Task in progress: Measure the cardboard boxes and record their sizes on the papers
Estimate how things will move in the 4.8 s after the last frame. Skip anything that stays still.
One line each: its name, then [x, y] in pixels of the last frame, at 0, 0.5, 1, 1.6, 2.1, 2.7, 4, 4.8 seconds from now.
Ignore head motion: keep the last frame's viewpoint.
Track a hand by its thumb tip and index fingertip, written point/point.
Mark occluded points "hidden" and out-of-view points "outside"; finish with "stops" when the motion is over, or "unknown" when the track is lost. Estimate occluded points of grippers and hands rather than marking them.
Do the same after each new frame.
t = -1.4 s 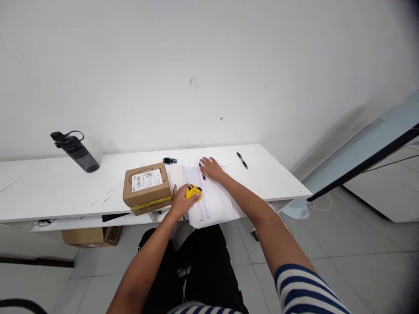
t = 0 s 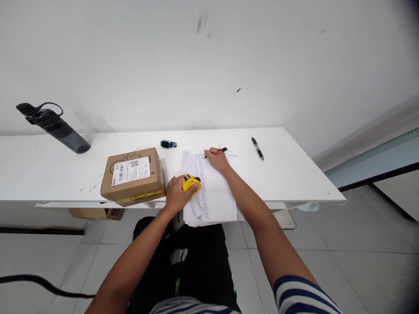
yellow tape measure: [191, 183] [191, 183] [191, 183] [191, 183] [191, 184] [191, 185] [97, 181] [170, 171]
red pen: [217, 152] [217, 152] [217, 153] [218, 152] [218, 153] [206, 165] hidden [177, 200]
small cardboard box with yellow tape and white label: [133, 176] [133, 176] [133, 176] [133, 176] [133, 176] [133, 176] [143, 190] [141, 184]
left hand: [196, 184]/[191, 182] [196, 184]/[191, 182] [196, 184]/[191, 183] [196, 184]/[190, 184] [196, 185]/[190, 184] [196, 188]/[188, 186] [114, 191]/[101, 182] [111, 189]/[107, 177]
right hand: [206, 151]/[210, 157] [207, 151]/[211, 158] [207, 152]/[212, 158] [208, 151]/[213, 158] [209, 151]/[216, 157] [210, 161]/[206, 155] [96, 192]/[98, 175] [172, 183]/[174, 168]

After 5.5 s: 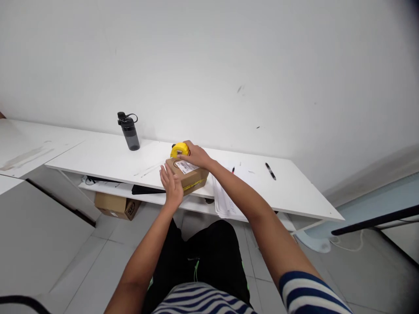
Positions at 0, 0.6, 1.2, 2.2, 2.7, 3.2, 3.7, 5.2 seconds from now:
yellow tape measure: [180, 151] [193, 160] [203, 176] [208, 159] [183, 155] [178, 160] [204, 162] [178, 165]
left hand: [177, 173]/[166, 163] [179, 171]/[181, 165] [179, 170]/[180, 164] [179, 154]/[176, 154] [176, 159]/[176, 163] [180, 155]/[181, 157] [181, 155]/[185, 160] [176, 154]/[176, 155]
right hand: [178, 156]/[181, 146] [191, 163]/[191, 153] [201, 178]/[203, 165] [205, 164]/[212, 150] [183, 160]/[181, 147] [181, 164]/[171, 153] [207, 167]/[196, 156] [182, 173]/[176, 156]

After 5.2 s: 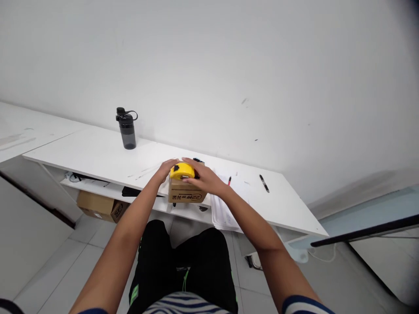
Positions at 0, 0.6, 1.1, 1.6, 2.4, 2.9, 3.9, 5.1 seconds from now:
yellow tape measure: [182, 171] [226, 212] [226, 190] [224, 189] [225, 191] [225, 190] [225, 191] [180, 160]
red pen: [229, 181] [229, 181] [223, 176] [241, 173] [239, 173] [240, 173] [241, 173] [220, 186]
small cardboard box with yellow tape and white label: [187, 186] [188, 175] stops
left hand: [177, 158]/[176, 159] [231, 219]/[228, 202] [232, 191]/[227, 188] [230, 189]/[226, 188] [231, 191]/[227, 190] [231, 191]/[227, 189] [232, 196]/[230, 192] [176, 177]/[161, 168]
right hand: [185, 180]/[180, 161] [245, 225]/[229, 201] [234, 177]/[230, 174] [239, 167]/[233, 172] [234, 170]/[238, 176] [234, 170]/[237, 176] [236, 171]/[237, 176] [178, 168]/[177, 154]

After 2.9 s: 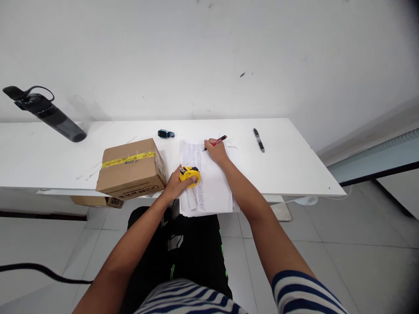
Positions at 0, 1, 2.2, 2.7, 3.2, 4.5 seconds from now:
yellow tape measure: [190, 176] [191, 177] [79, 168] [111, 172] [148, 159] [93, 158]
red pen: [215, 142] [217, 142] [179, 174] stops
small cardboard box with yellow tape and white label: [131, 168] [131, 168] [131, 168] [137, 181] [135, 178] [133, 185]
left hand: [196, 177]/[195, 172] [199, 181]/[199, 175] [97, 189]/[85, 176] [106, 191]/[105, 175] [104, 188]/[104, 172] [113, 184]/[96, 165]
right hand: [206, 141]/[211, 148] [208, 141]/[211, 148] [77, 184]/[76, 157] [113, 183]/[105, 164] [148, 170]/[144, 152] [91, 162]/[86, 145]

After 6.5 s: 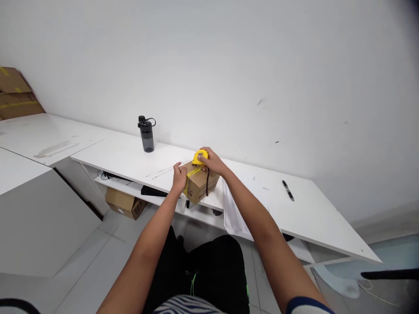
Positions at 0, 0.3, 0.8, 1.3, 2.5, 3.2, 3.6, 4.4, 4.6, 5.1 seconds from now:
yellow tape measure: [200, 157] [194, 156] [206, 167] [218, 176] [192, 160] [193, 165] [216, 165] [183, 162] [216, 174] [259, 246]
small cardboard box with yellow tape and white label: [200, 181] [199, 182] [198, 179] [199, 178] [191, 181] [192, 183] [192, 180] [193, 185] [191, 166] [191, 166]
left hand: [183, 166]/[181, 163] [184, 166]/[182, 162] [184, 165]/[189, 161] [186, 164]/[191, 160] [174, 166]/[171, 162] [183, 173]/[180, 162] [183, 171]/[183, 164] [185, 169]/[164, 159] [185, 164]/[174, 154] [263, 247]/[256, 229]
right hand: [198, 155]/[199, 148] [193, 157]/[191, 147] [205, 171]/[202, 161] [218, 180]/[216, 168] [191, 159]/[193, 149] [195, 173]/[186, 159] [220, 172]/[211, 160] [187, 167]/[179, 153] [213, 183]/[219, 164] [267, 251]/[241, 247]

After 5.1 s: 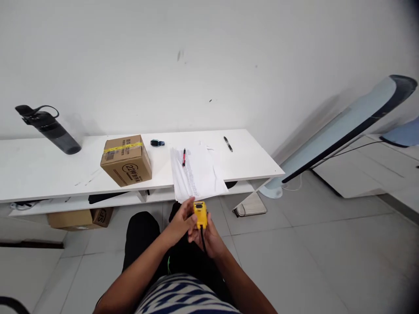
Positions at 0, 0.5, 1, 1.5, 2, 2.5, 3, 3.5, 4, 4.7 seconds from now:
yellow tape measure: [200, 214] [180, 166] [175, 165] [173, 163] [173, 162] [173, 162] [173, 163] [172, 164] [169, 169] [146, 192]
red pen: [184, 158] [184, 157] [200, 147] [199, 147] [199, 147] [199, 147] [201, 147] [200, 147] [185, 153] [163, 163]
left hand: [199, 217]/[197, 200] [187, 170]/[184, 162] [181, 166]/[178, 163] [179, 164]/[176, 160] [179, 163]/[176, 160] [178, 163]/[175, 160] [179, 164]/[175, 160] [180, 167]/[174, 159] [178, 173]/[169, 160] [154, 201]/[146, 179]
right hand: [207, 214]/[189, 222] [190, 153]/[183, 151] [192, 141]/[190, 149] [190, 148]/[196, 152] [191, 147]/[197, 151] [192, 147]/[197, 152] [193, 147]/[199, 151] [192, 145]/[194, 152] [184, 164]/[182, 152] [140, 181]/[134, 182]

